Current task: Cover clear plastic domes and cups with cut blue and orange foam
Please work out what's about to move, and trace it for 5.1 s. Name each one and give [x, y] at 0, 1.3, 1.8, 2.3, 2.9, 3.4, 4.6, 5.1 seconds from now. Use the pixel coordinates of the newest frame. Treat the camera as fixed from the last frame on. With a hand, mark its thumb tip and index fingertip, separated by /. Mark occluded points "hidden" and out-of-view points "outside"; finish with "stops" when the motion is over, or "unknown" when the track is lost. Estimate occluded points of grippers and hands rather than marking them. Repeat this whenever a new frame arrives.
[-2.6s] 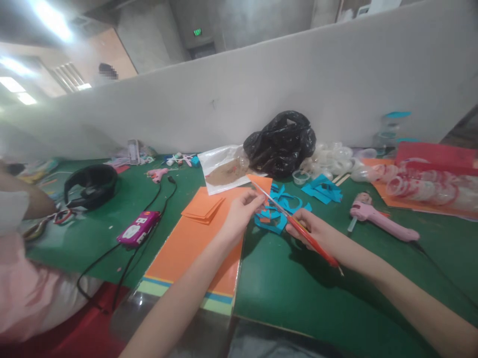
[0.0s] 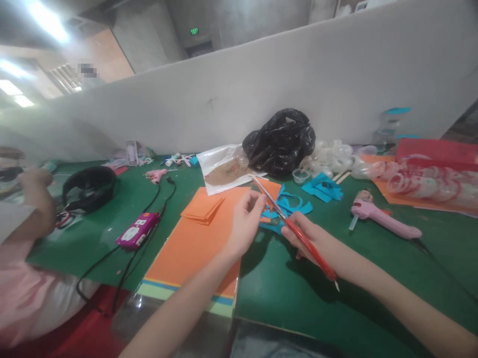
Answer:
scissors with red and yellow handles: [290, 224] [288, 224] [291, 226] [290, 227] [288, 230] [287, 227] [285, 228] [315, 201]
orange foam piece cut into a circle: [269, 192] [270, 193] [275, 195] [271, 198] [267, 200] [266, 195] [269, 206] [269, 206]
left hand: [269, 194]/[266, 205] [266, 196]/[266, 206] [271, 201]/[271, 210] [261, 193]/[259, 195] [255, 190]/[252, 190] [257, 189]/[251, 190] [254, 191]/[245, 195] [265, 180]/[264, 180]
right hand: [274, 230]/[289, 234] [275, 226]/[284, 237] [277, 230]/[288, 237] [274, 233]/[289, 240] [271, 237]/[289, 243] [273, 235]/[286, 241] [268, 235]/[288, 241] [297, 194]/[314, 213]

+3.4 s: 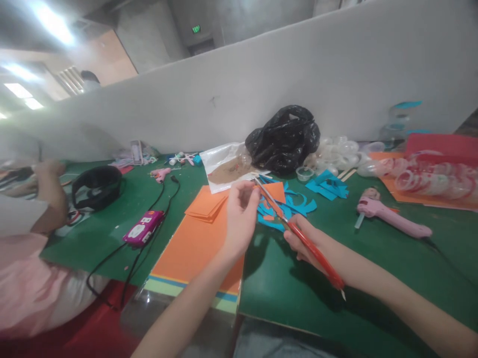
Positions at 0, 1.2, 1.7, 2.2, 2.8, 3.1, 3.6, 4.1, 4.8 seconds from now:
scissors with red and yellow handles: [291, 225] [289, 226] [321, 199] [315, 208] [298, 213] [308, 222] stops
orange foam piece cut into a circle: [270, 193] [272, 204] [272, 204] [273, 205] [278, 194] [296, 200] [301, 201] [306, 200] [309, 192]
orange foam offcut: hidden [277, 192] [276, 190] [264, 172] stops
left hand: [260, 186]/[255, 188] [258, 189]/[249, 193] [269, 178]/[267, 178] [269, 207]/[269, 204] [276, 197]/[271, 200] [299, 201]/[291, 205] [310, 209]/[298, 206] [306, 199]/[294, 202] [305, 204]/[303, 190]
right hand: [276, 232]/[290, 239] [272, 233]/[292, 238] [301, 192]/[318, 211] [299, 208]/[317, 218] [303, 203]/[302, 191] [297, 204]/[295, 200] [305, 197]/[302, 199] [313, 201]/[310, 197] [319, 194]/[313, 194]

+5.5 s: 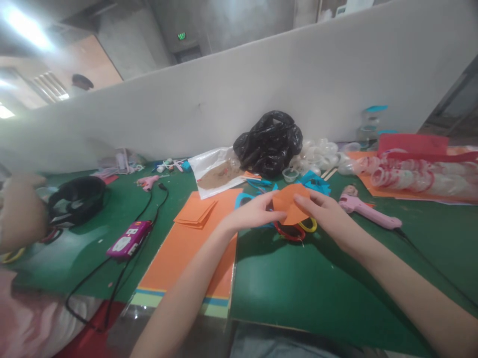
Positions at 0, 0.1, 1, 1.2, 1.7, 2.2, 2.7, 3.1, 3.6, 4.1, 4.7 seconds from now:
scissors with red and yellow handles: [292, 229] [292, 229] [292, 229] [282, 215] [283, 213] [287, 206] [286, 206] [287, 207] [292, 209] stops
orange foam piece cut into a circle: [291, 203] [292, 206] [279, 193] [265, 189] [261, 192] [267, 206] [266, 209] [265, 216] stops
clear plastic dome: [291, 174] [291, 174] [291, 174] [291, 174] [291, 174] [291, 174] [291, 174] [291, 174] [291, 174] [288, 180] [278, 187]
left hand: [289, 217]/[295, 203] [291, 220]/[294, 205] [279, 207]/[281, 201] [268, 193]/[265, 196] [262, 198]/[259, 189] [263, 208]/[257, 206] [257, 213]/[263, 210] [260, 218]/[261, 215] [257, 213]/[259, 197] [258, 212]/[260, 198] [282, 199]/[278, 186]
right hand: [290, 195]/[286, 195] [291, 194]/[287, 199] [294, 200]/[294, 212] [288, 222]/[290, 218] [291, 219]/[289, 213] [296, 211]/[300, 212] [291, 212]/[294, 210] [295, 201]/[299, 201] [293, 182]/[294, 179] [295, 180]/[295, 183] [290, 197]/[289, 198]

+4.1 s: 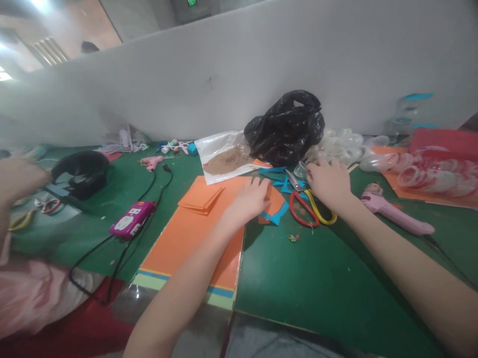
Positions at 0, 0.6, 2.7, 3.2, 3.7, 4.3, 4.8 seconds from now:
clear plastic dome: [302, 171] [293, 177] [285, 178] [292, 177] [295, 177] stops
pink hot glue gun: [391, 212] [391, 212] [377, 198] [378, 172] [352, 179] stops
left hand: [266, 202]/[269, 187] [296, 190]/[292, 177] [286, 188]/[286, 175] [293, 188]/[286, 171] [294, 187]/[291, 174] stops
right hand: [310, 171]/[308, 175] [306, 189]/[303, 190] [382, 197]/[386, 200] [359, 178]/[356, 189] [332, 187]/[331, 200] [329, 188]/[342, 218] [329, 187]/[342, 217]

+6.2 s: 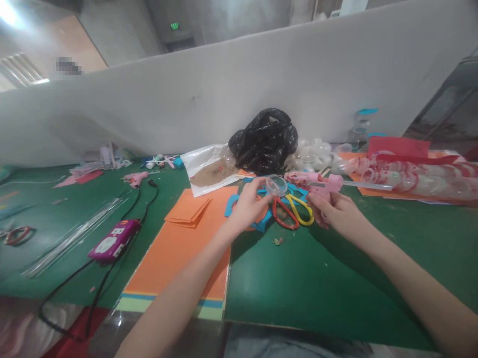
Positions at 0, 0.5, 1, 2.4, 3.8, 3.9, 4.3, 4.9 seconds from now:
clear plastic dome: [276, 185] [270, 178] [266, 176] [266, 176] [263, 179] stops
left hand: [274, 194]/[273, 182] [268, 189]/[265, 177] [265, 185]/[261, 173] [265, 186]/[261, 174] [263, 188]/[257, 178] stops
right hand: [306, 194]/[317, 216] [309, 192]/[322, 221] [306, 192]/[318, 216] [305, 194]/[322, 220] [308, 193]/[325, 222] [307, 196]/[324, 224] [302, 201]/[319, 225] [302, 201]/[320, 226]

